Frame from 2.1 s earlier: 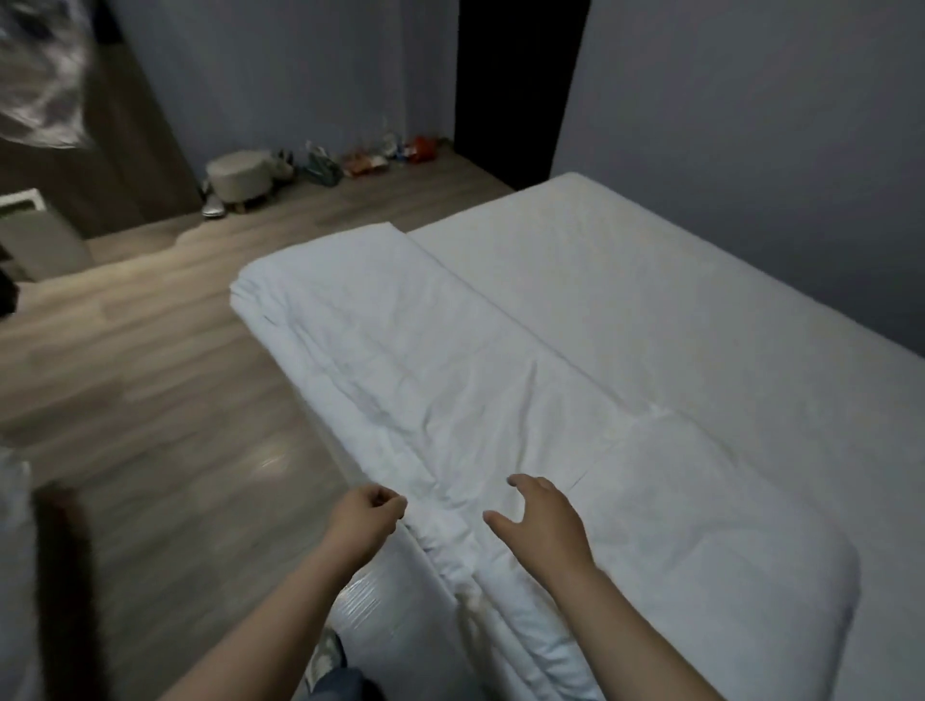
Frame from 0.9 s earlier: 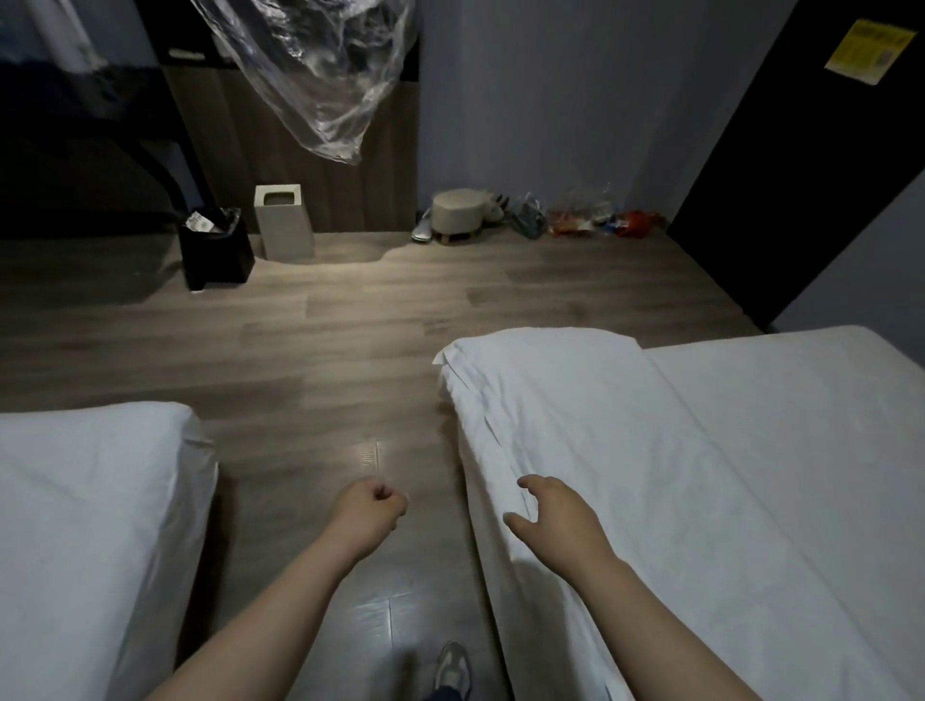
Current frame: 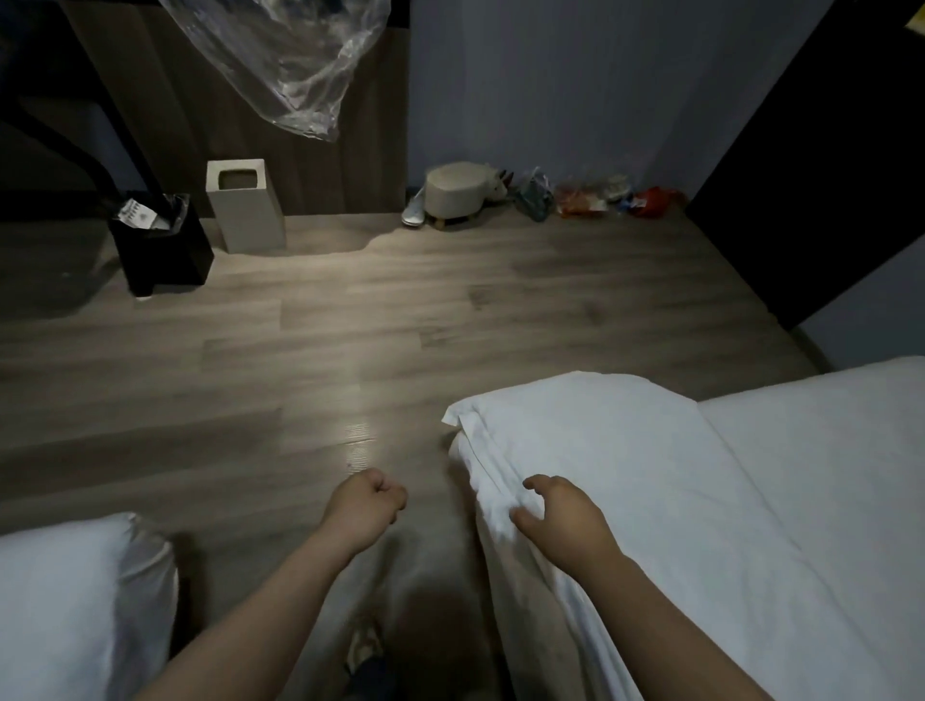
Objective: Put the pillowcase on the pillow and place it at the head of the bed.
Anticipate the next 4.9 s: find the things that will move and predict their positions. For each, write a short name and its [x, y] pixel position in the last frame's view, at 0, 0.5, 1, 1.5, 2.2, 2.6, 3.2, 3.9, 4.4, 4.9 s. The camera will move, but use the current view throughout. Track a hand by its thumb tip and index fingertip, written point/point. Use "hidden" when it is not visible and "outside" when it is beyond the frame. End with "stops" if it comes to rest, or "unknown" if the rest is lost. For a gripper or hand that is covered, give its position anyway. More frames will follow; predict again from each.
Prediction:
white duvet: [708, 593] [708, 593] [708, 593] [708, 593] [587, 451] [583, 451] [590, 442] [662, 460] [817, 601] outside
left hand: [404, 493]/[402, 504] [425, 422]/[420, 439] [444, 403]/[448, 411] [439, 413]/[436, 424] [454, 404]/[447, 438] [475, 405]/[480, 432] [477, 383]/[469, 388] [550, 349]/[537, 346] [662, 381]/[644, 376] [737, 464]/[713, 447]
right hand: [514, 504]/[523, 477] [517, 450]/[532, 430] [516, 425]/[525, 417] [485, 447]/[504, 443] [487, 445]/[492, 452] [486, 447]/[491, 452] [488, 436]/[492, 441] [598, 438]/[590, 439] [712, 542]/[704, 540] [799, 540]/[770, 552]

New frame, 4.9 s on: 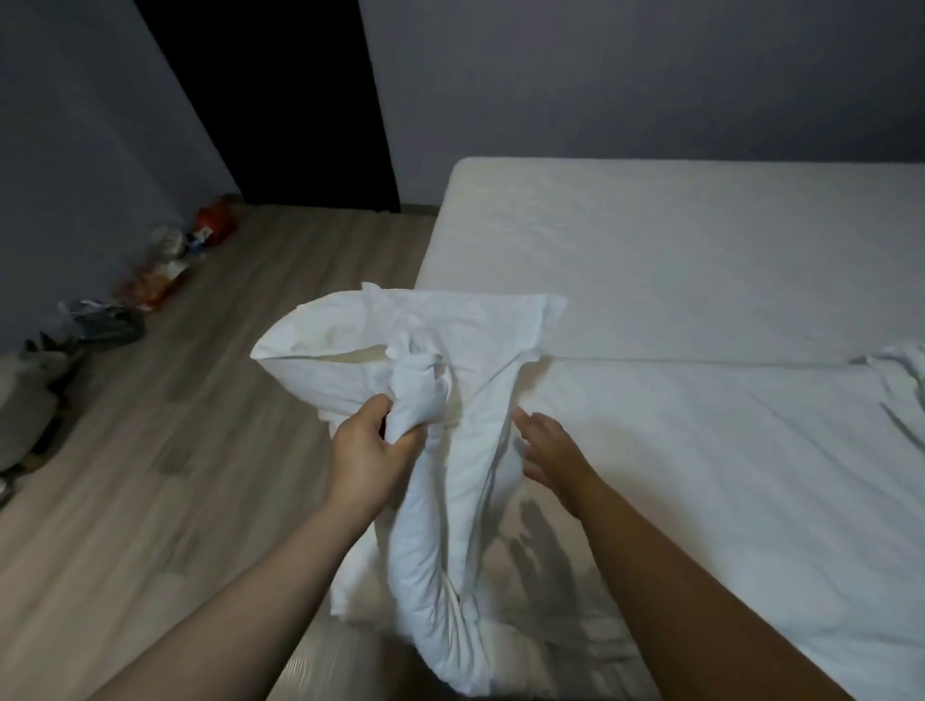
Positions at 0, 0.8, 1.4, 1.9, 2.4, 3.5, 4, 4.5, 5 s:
white duvet: [679, 484] [669, 497] [738, 520] [688, 496] [720, 502] [746, 492] [762, 495] [757, 510] [755, 511]
left hand: [418, 425]/[392, 435] [429, 424]/[403, 444] [599, 498]/[577, 483] [578, 507]/[557, 479] [668, 540]/[662, 544] [614, 469]/[573, 481] [656, 508]/[612, 466] [658, 499]/[626, 470] [628, 502]/[596, 458]
right hand: [510, 405]/[515, 418] [514, 472]/[537, 511] [650, 580]/[646, 585] [608, 466]/[612, 494] [824, 545]/[814, 546] [672, 467]/[671, 494] [701, 449]/[719, 449] [691, 473]/[706, 505] [678, 481]/[717, 464]

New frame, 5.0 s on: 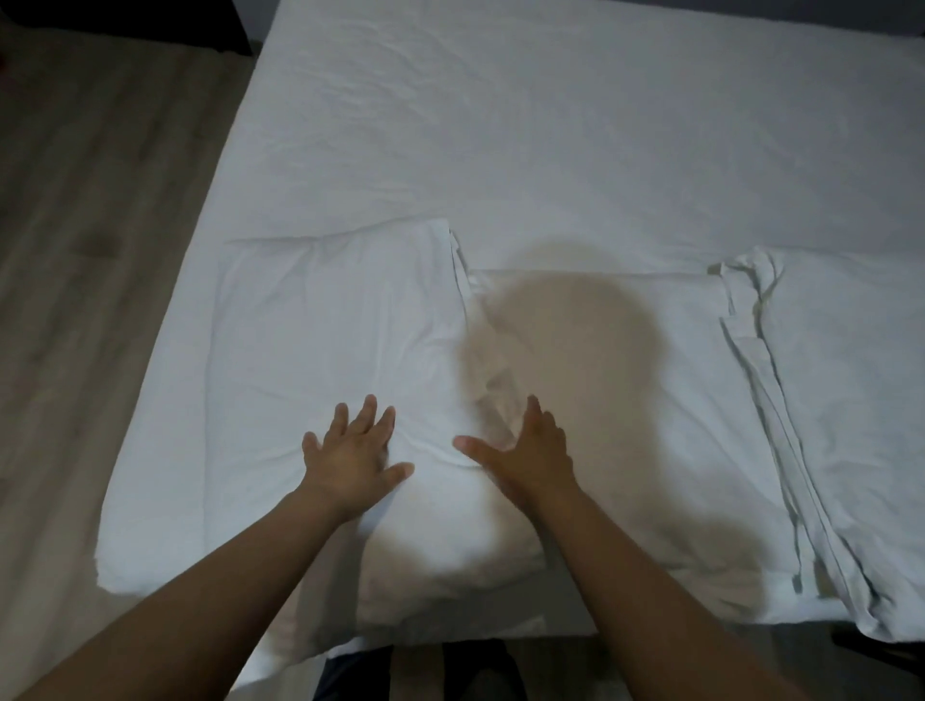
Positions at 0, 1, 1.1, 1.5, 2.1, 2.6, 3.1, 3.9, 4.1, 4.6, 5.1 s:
white duvet: [593, 426] [642, 455] [643, 456] [659, 404] [635, 435] [631, 452] [602, 458] [572, 450] [565, 449] [620, 461] [834, 562]
left hand: [411, 458]/[388, 404] [500, 503]/[493, 441] [500, 505]/[494, 442] [536, 482]/[515, 408] [529, 491]/[513, 429] [486, 509]/[466, 464] [427, 562]/[432, 472] [336, 516]/[276, 475] [339, 507]/[289, 500] [368, 503]/[337, 502] [623, 532]/[587, 554]
right hand: [459, 437]/[527, 403] [563, 503]/[574, 501] [559, 473]/[595, 466] [601, 394]/[602, 410] [591, 471]/[613, 495] [539, 528]/[579, 485] [567, 572]/[625, 542] [431, 577]/[529, 523] [434, 576]/[530, 521] [482, 569]/[568, 522] [714, 631]/[709, 584]

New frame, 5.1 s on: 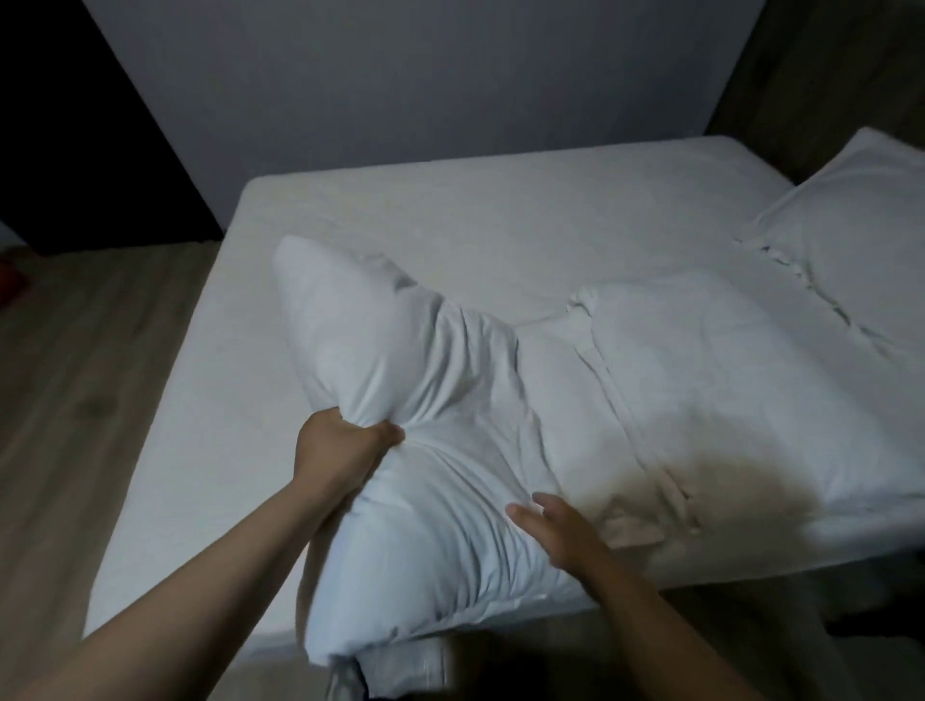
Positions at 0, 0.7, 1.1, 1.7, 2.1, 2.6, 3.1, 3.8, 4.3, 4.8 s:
white duvet: [549, 434] [618, 401] [612, 389] [587, 392] [586, 381] [622, 356] [785, 340] [704, 389] [717, 360] [695, 338]
left hand: [399, 427]/[378, 442] [611, 371]/[592, 378] [634, 373]/[603, 371] [551, 257]/[488, 325] [519, 277]/[503, 313] [581, 197]/[567, 235] outside/[924, 192] [901, 345]/[814, 324] [891, 289]/[809, 274] [850, 336]/[827, 331]
right hand: [507, 506]/[528, 496] [619, 503]/[641, 450] [613, 477]/[665, 443] [600, 488]/[635, 461] [612, 472]/[638, 453] [754, 390]/[786, 395] outside outside outside outside

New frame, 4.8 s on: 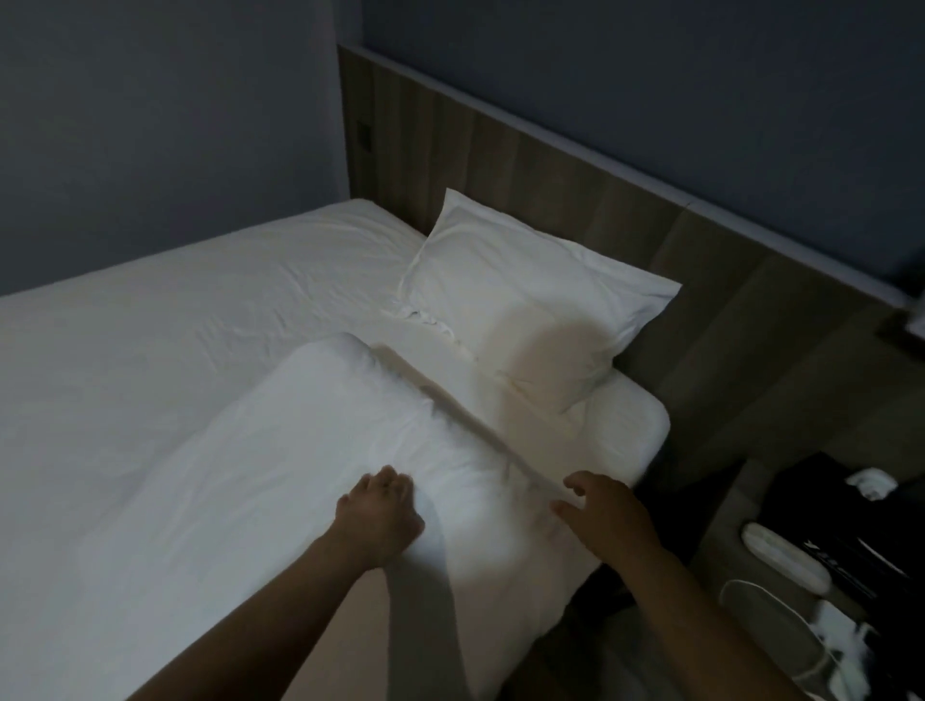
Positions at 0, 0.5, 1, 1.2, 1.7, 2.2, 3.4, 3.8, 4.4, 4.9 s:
pillow in white pillowcase: [523, 301] [523, 301] [523, 301] [523, 301] [523, 301] [523, 301] [523, 301] [525, 295] [533, 354] [534, 362]
left hand: [411, 513]/[401, 501] [604, 531]/[586, 475] [758, 549]/[721, 502] [762, 537]/[725, 492] [692, 438]/[668, 407] [636, 352]/[618, 327] [552, 331]/[527, 375] [532, 336]/[521, 381] [511, 396]/[500, 420] [507, 361]/[490, 395]
right hand: [547, 496]/[564, 473] [709, 546]/[707, 499] [908, 573]/[878, 521] [900, 560]/[874, 522] [795, 442]/[773, 409] [724, 349]/[714, 328] [584, 289]/[603, 282] [581, 293]/[604, 286] [600, 367]/[615, 383] [574, 342]/[593, 343]

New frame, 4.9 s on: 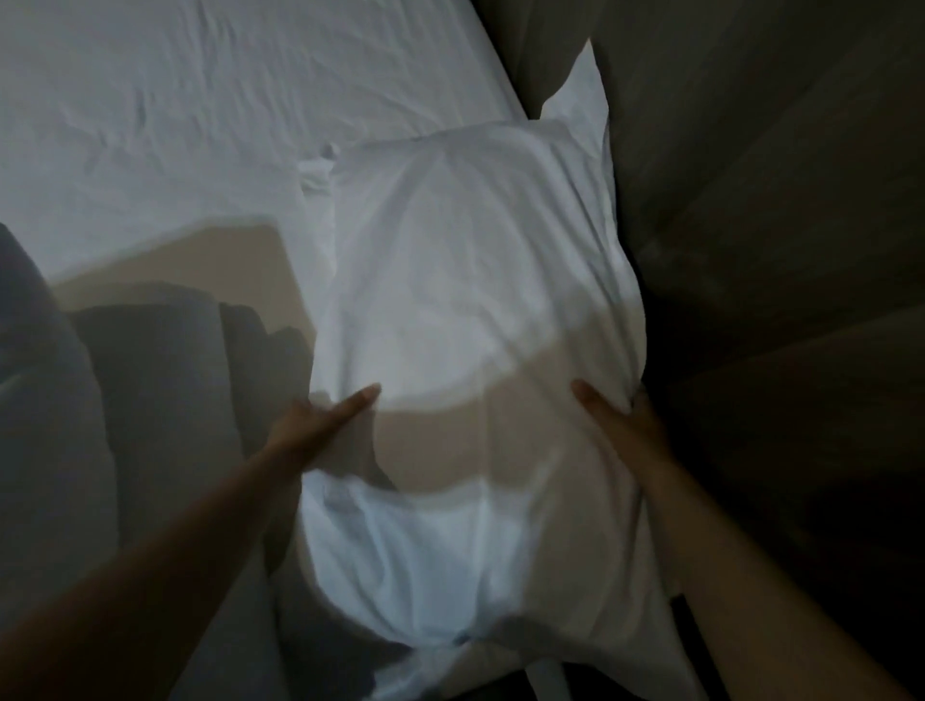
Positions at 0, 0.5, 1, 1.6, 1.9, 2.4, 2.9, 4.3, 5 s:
pillow in white pillowcase: [477, 383] [478, 444] [497, 569] outside hidden hidden hidden hidden hidden
left hand: [382, 383]/[349, 417] [371, 392]/[337, 413] [288, 515]/[270, 532] unknown
right hand: [573, 386]/[629, 385] [598, 402]/[610, 438] [751, 585]/[736, 578] unknown

